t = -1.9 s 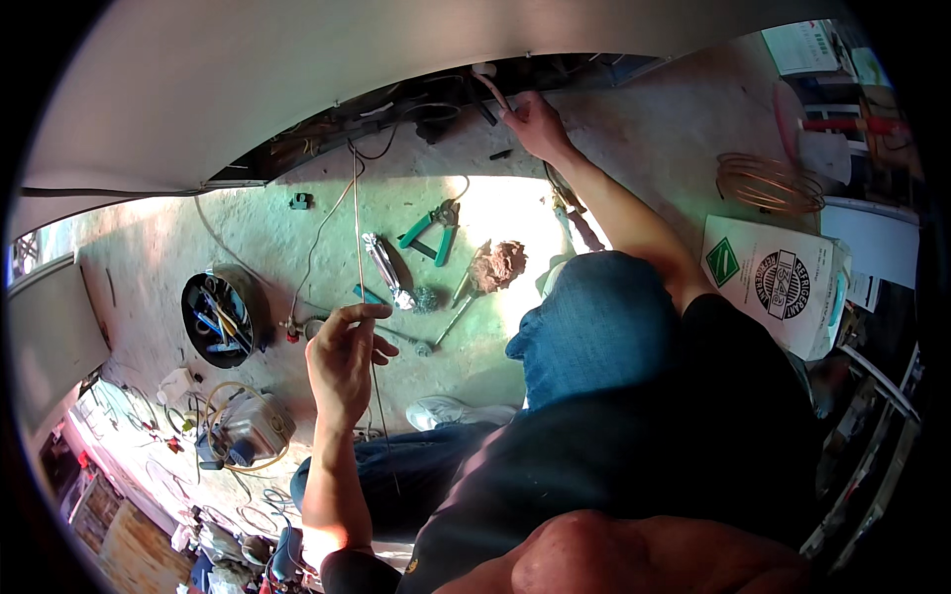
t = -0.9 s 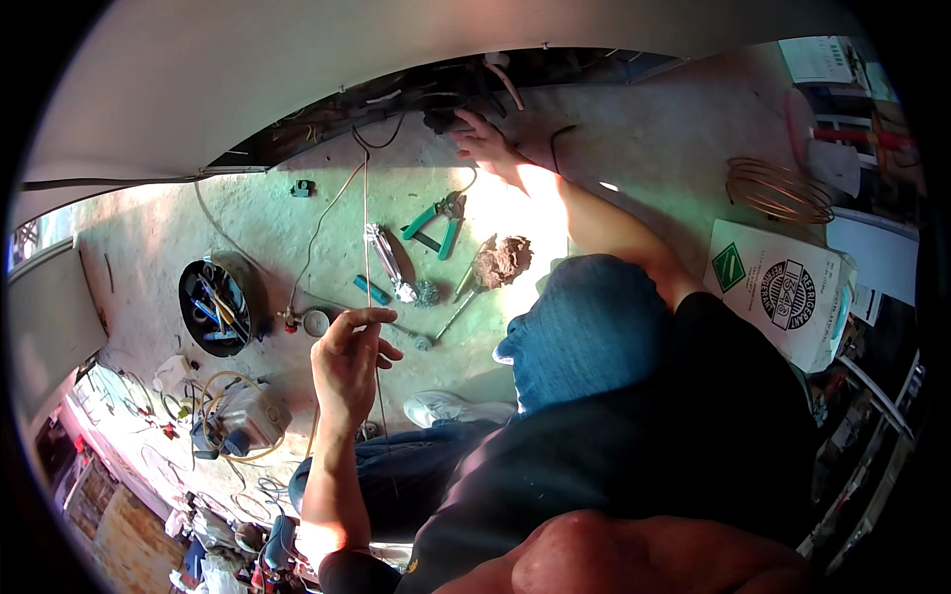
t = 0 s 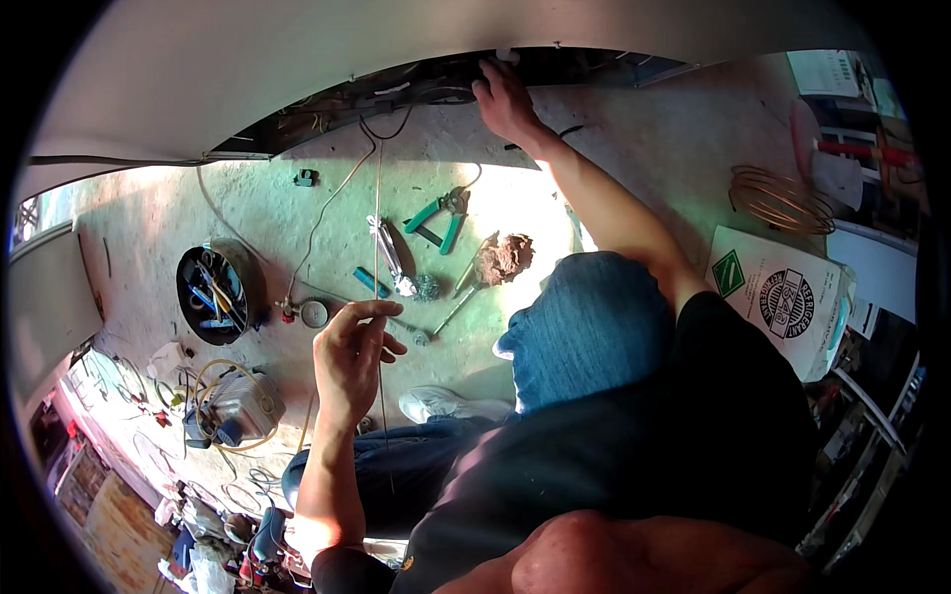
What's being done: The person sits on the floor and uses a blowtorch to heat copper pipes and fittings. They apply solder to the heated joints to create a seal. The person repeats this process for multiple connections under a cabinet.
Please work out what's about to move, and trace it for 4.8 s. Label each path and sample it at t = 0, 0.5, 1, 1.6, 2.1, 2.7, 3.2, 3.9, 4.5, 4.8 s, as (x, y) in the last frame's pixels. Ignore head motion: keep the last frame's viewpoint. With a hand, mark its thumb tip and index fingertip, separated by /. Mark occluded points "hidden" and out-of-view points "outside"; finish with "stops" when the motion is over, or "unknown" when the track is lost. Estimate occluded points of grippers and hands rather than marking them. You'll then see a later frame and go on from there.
thin brazing rod: (377, 300) (380, 297) (381, 295) (388, 288) stops
right hand: (474, 83)/(481, 62) (474, 85)/(479, 69) (475, 90)/(488, 72) (473, 94)/(489, 70) (472, 91)/(489, 68) (472, 91)/(489, 68) (465, 94)/(471, 78) (464, 88)/(467, 75) (462, 81)/(475, 91) (462, 81)/(475, 91)

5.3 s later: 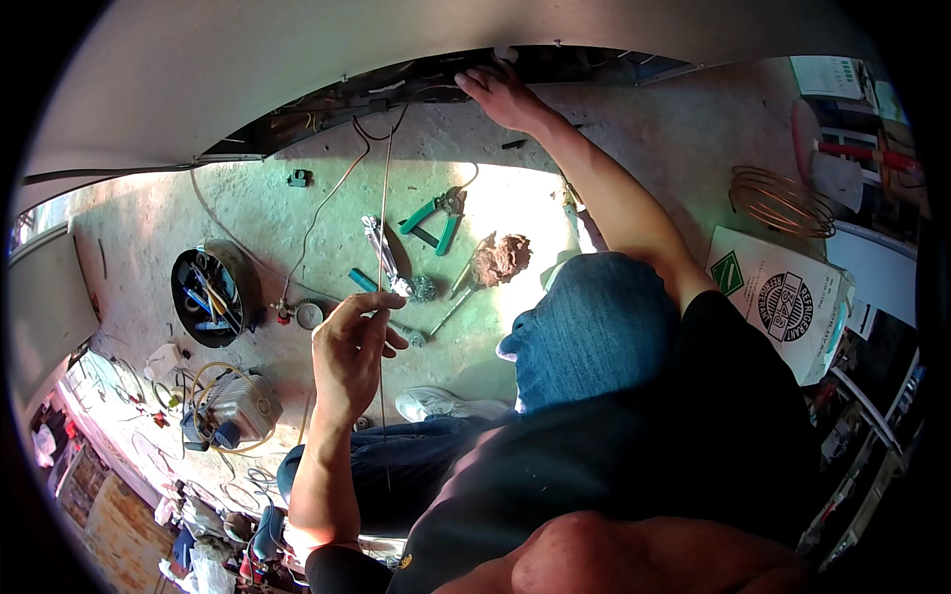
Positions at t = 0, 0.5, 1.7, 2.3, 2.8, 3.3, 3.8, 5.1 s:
thin brazing rod: (380, 291) (383, 293) (390, 289) (393, 288) (392, 288) (392, 287) (398, 274) (407, 262)
red and black handled pliers: hidden hidden (509, 75) (508, 77) (501, 73) (505, 74) (544, 132) (624, 143)
right hand: (459, 79)/(472, 87) (466, 79)/(477, 93) (492, 113)/(500, 114) (488, 92)/(503, 92) (497, 87)/(515, 87) (504, 86)/(520, 90) (566, 145)/(571, 161) (479, 102)/(476, 94)

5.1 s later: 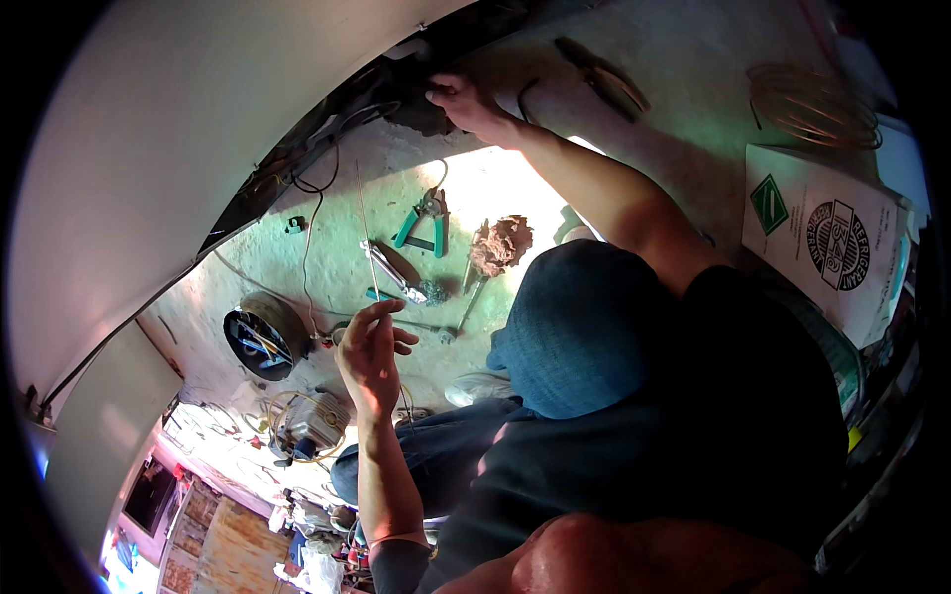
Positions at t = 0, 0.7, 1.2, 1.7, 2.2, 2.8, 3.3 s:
thin brazing rod: (377, 297) (376, 318) (381, 316) (380, 316) (383, 313) (376, 310) (442, 295)
left hand: (385, 316)/(392, 302) (383, 333)/(392, 318) (384, 337)/(395, 322) (383, 338)/(394, 323) (387, 336)/(397, 321) (382, 330)/(394, 316) (446, 273)/(463, 268)
right hand: (423, 95)/(423, 84) (420, 92)/(410, 89) (414, 105)/(405, 84) (423, 108)/(402, 85) (427, 95)/(398, 81) (465, 158)/(467, 148) (593, 214)/(633, 234)

